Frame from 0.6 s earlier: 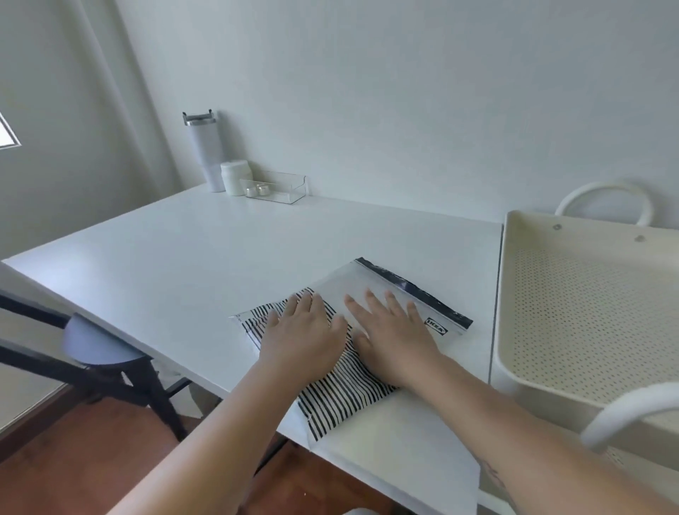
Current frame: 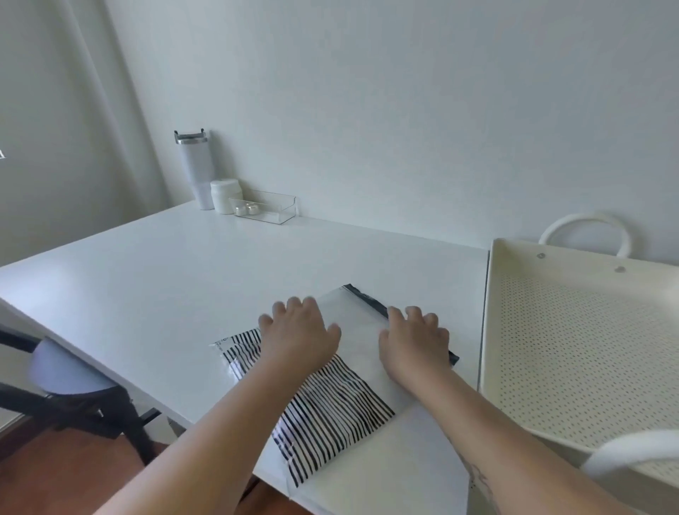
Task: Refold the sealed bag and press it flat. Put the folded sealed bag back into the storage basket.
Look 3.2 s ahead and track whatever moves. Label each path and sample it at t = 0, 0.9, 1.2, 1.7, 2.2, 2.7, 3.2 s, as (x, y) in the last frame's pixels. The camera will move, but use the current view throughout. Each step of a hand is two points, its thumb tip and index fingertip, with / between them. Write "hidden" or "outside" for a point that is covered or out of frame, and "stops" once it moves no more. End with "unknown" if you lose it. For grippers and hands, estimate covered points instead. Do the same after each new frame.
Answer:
striped IKEA zip bag: (335, 374) (335, 310) (353, 253) (615, 159) (672, 315) (601, 364) (594, 370)
left hand: (335, 323)/(311, 316) (320, 190)/(315, 197) (303, 125)/(295, 133) (564, 14)/(547, 32) (594, 183)/(580, 194) (578, 313)/(554, 282) (579, 337)/(562, 312)
right hand: (391, 329)/(392, 318) (394, 245)/(396, 250) (436, 193)/(446, 203) outside outside (652, 307)/(645, 283) (615, 342)/(619, 323)

